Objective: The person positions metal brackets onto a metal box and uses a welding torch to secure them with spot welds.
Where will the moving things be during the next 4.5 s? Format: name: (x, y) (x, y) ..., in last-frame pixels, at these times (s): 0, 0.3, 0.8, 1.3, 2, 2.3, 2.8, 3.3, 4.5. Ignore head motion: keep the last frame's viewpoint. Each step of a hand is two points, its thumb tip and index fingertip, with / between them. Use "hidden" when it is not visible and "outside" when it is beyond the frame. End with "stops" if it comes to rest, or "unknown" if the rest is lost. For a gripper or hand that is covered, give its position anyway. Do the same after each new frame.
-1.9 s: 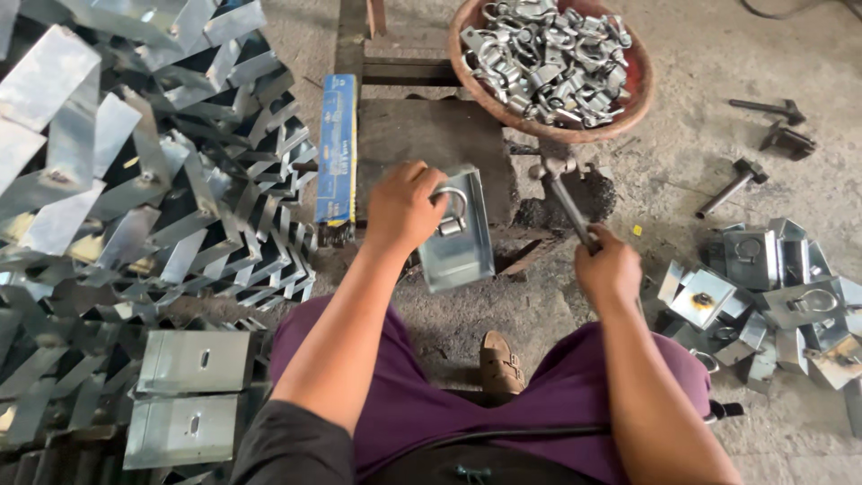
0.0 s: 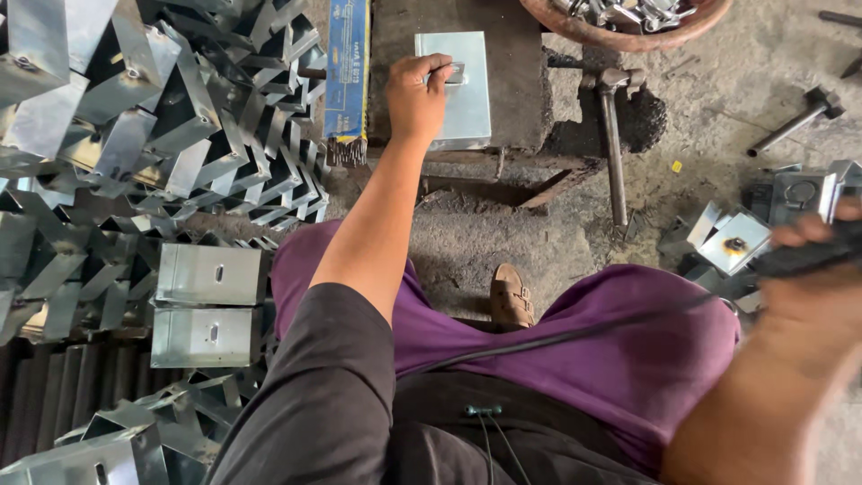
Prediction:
black welding electrode holder with rod and cable: (815, 253) (654, 212) (617, 213) (604, 220) (601, 220) (599, 221) (620, 226) (592, 226) (592, 224)
right hand: outside (622, 197)/(668, 186) (572, 216)/(613, 203) (562, 226)/(601, 208) (560, 228)/(598, 206) (558, 228)/(596, 208) (613, 197)/(635, 197) (553, 233)/(591, 209) (554, 229)/(590, 211)

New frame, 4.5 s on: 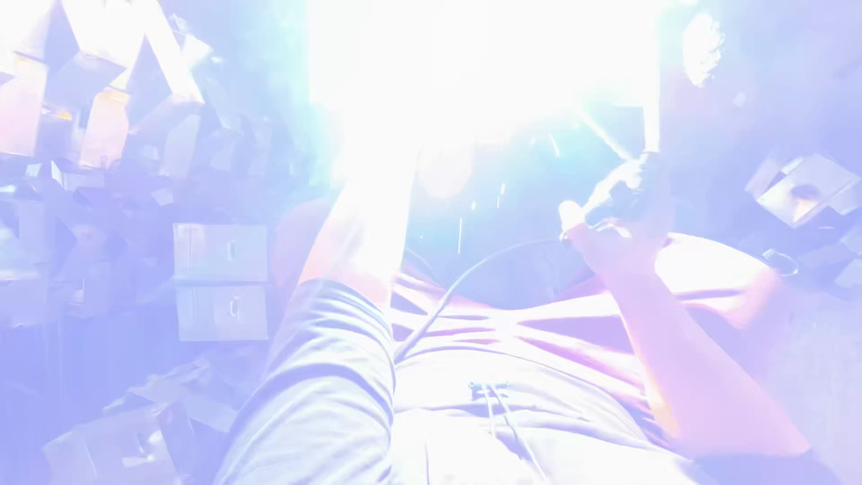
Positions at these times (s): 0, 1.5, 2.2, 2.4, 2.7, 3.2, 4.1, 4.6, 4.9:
open galvanized metal box with slot: hidden (445, 49) (453, 37) (486, 43) (472, 68) stops
steel D-ring bracket: hidden (442, 30) (445, 13) (461, 3) (471, 60) stops
black welding electrode holder with rod and cable: (617, 199) (697, 178) (714, 190) (716, 202) (698, 200) (675, 192) (664, 206) (666, 197) (662, 209)
left hand: (441, 9)/(433, 2) (506, 105)/(407, 71) (386, 109)/(468, 101) (445, 102)/(416, 37) (414, 130)/(402, 15) (410, 135)/(393, 36) (407, 129)/(392, 37) (407, 129)/(390, 28) (406, 127)/(389, 27)
right hand: (569, 206)/(616, 182) (703, 167)/(718, 143) (726, 176)/(744, 153) (732, 176)/(752, 165) (665, 193)/(700, 174) (641, 195)/(672, 174) (635, 203)/(666, 192) (650, 189)/(659, 179) (638, 202)/(667, 185)

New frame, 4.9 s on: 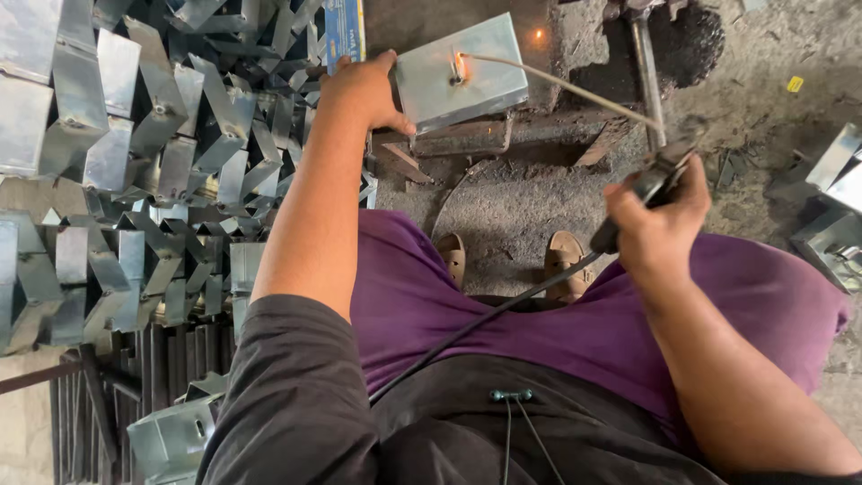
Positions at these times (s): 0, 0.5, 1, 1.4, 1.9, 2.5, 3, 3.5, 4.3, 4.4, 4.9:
open galvanized metal box with slot: (461, 73) (458, 73) (465, 70) (459, 73) (461, 71) (461, 69) (460, 68) (460, 65) (456, 66) (455, 63) (432, 62)
steel D-ring bracket: (458, 67) (457, 69) (464, 67) (460, 69) (460, 67) hidden hidden hidden hidden hidden (441, 51)
black welding electrode holder with rod and cable: (648, 190) (653, 176) (658, 194) (662, 209) (639, 199) (646, 192) (648, 184) (649, 181) (642, 173) (643, 171) (631, 176)
left hand: (407, 138)/(387, 51) (409, 137)/(386, 51) (415, 133)/(393, 44) (412, 136)/(388, 48) (414, 137)/(390, 48) (411, 134)/(390, 58) (410, 133)/(390, 66) (411, 126)/(392, 59) (413, 124)/(390, 50) (412, 123)/(390, 49) (401, 107)/(381, 92)
right hand: (620, 185)/(653, 165) (629, 173)/(650, 159) (749, 164)/(764, 157) (615, 202)/(665, 182) (598, 203)/(638, 178) (612, 201)/(643, 178) (611, 192)/(642, 164) (612, 189)/(644, 160) (608, 182)/(639, 153) (608, 181)/(638, 150) (588, 190)/(631, 135)

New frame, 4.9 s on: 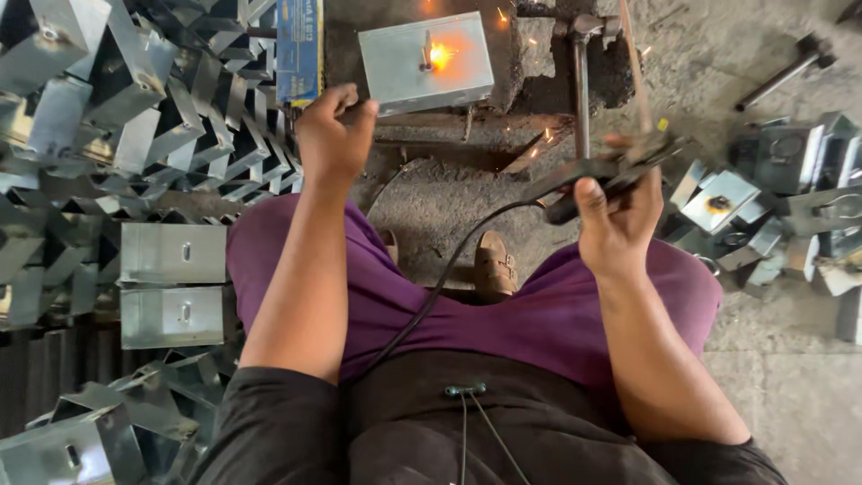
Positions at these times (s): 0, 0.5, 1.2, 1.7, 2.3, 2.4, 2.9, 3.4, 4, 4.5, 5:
black welding electrode holder with rod and cable: (613, 178) (374, 227) (361, 208) (362, 207) (366, 208) (366, 209) (368, 209) (528, 128) (804, 311) (772, 290) (743, 272)
left hand: (370, 100)/(349, 81) (280, 72)/(279, 71) (278, 62)/(281, 62) (285, 63)/(284, 60) (275, 66)/(282, 67) (275, 65)/(282, 66) (273, 59)/(277, 60) (299, 77)/(304, 81) (437, 293)/(454, 291) (454, 335)/(465, 319) (423, 113)/outside
right hand: (580, 187)/(610, 146) (357, 239)/(369, 180) (357, 226)/(372, 171) (364, 226)/(369, 169) (368, 229)/(378, 173) (366, 229)/(377, 174) (364, 229)/(379, 175) (553, 130)/(566, 105) (848, 297)/(819, 282) (789, 286)/(770, 265) (732, 254)/(712, 258)

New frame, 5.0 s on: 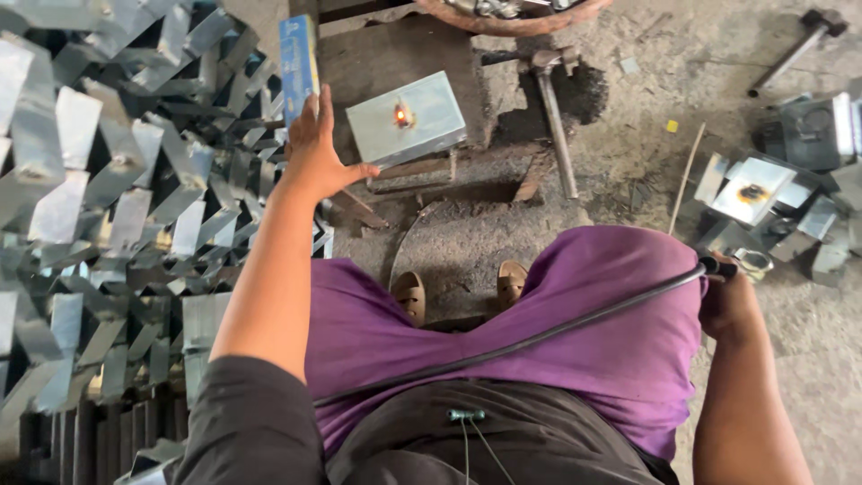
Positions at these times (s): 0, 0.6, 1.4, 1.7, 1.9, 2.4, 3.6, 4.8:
open galvanized metal box with slot: (405, 121) (392, 164) (837, 199) stops
steel D-ring bracket: (403, 116) (419, 181) hidden hidden hidden hidden hidden (840, 187)
open galvanized metal box with slot: (206, 321) (206, 321) (206, 321) (206, 321) (206, 321) (243, 344) (152, 323) (420, 172)
left hand: (375, 175)/(321, 88) (405, 192)/(441, 138) (390, 214)/(376, 188) (202, 277)/(191, 278) (213, 307)/(204, 310) (226, 325)/(210, 336) (110, 353)/(135, 347) outside
right hand: (716, 252)/(697, 259) (767, 289)/(758, 306) (749, 236)/(741, 254) (582, 174)/(590, 178) (518, 165)/(526, 169) (488, 177)/(497, 179) (463, 202)/(468, 197) (475, 195)/(482, 164)

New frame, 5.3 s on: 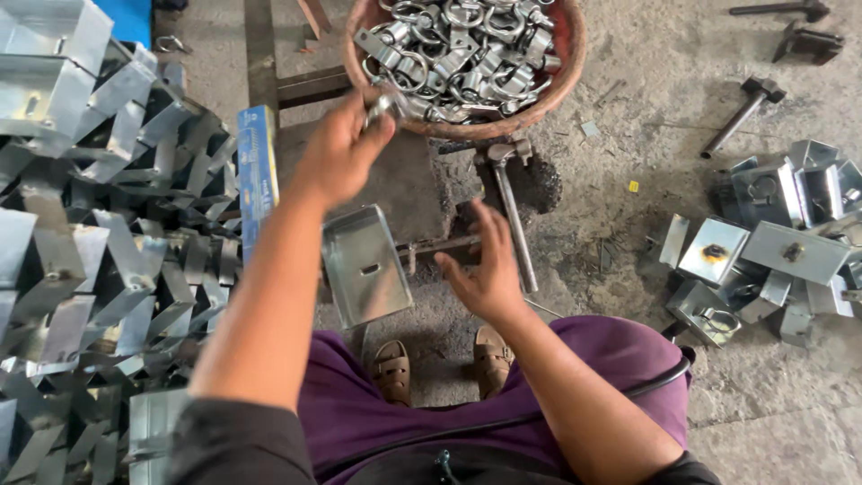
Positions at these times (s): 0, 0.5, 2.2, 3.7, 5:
ball-peen hammer with steel handle: (510, 209) (510, 209) (461, 218) (510, 259) (433, 235)
open galvanized metal box with slot: (366, 265) (366, 265) (366, 265) (366, 265) (338, 206)
steel D-ring bracket: (384, 108) (410, 262) (368, 219) (384, 218) (373, 198)
left hand: (393, 123)/(396, 97) (404, 226)/(411, 231) (354, 189)/(355, 180) (361, 195)/(357, 183) (322, 181)/(318, 180)
right hand: (441, 255)/(476, 202) (407, 309)/(405, 286) (446, 322)/(456, 292) (488, 304)/(489, 299) (455, 277)/(464, 256)

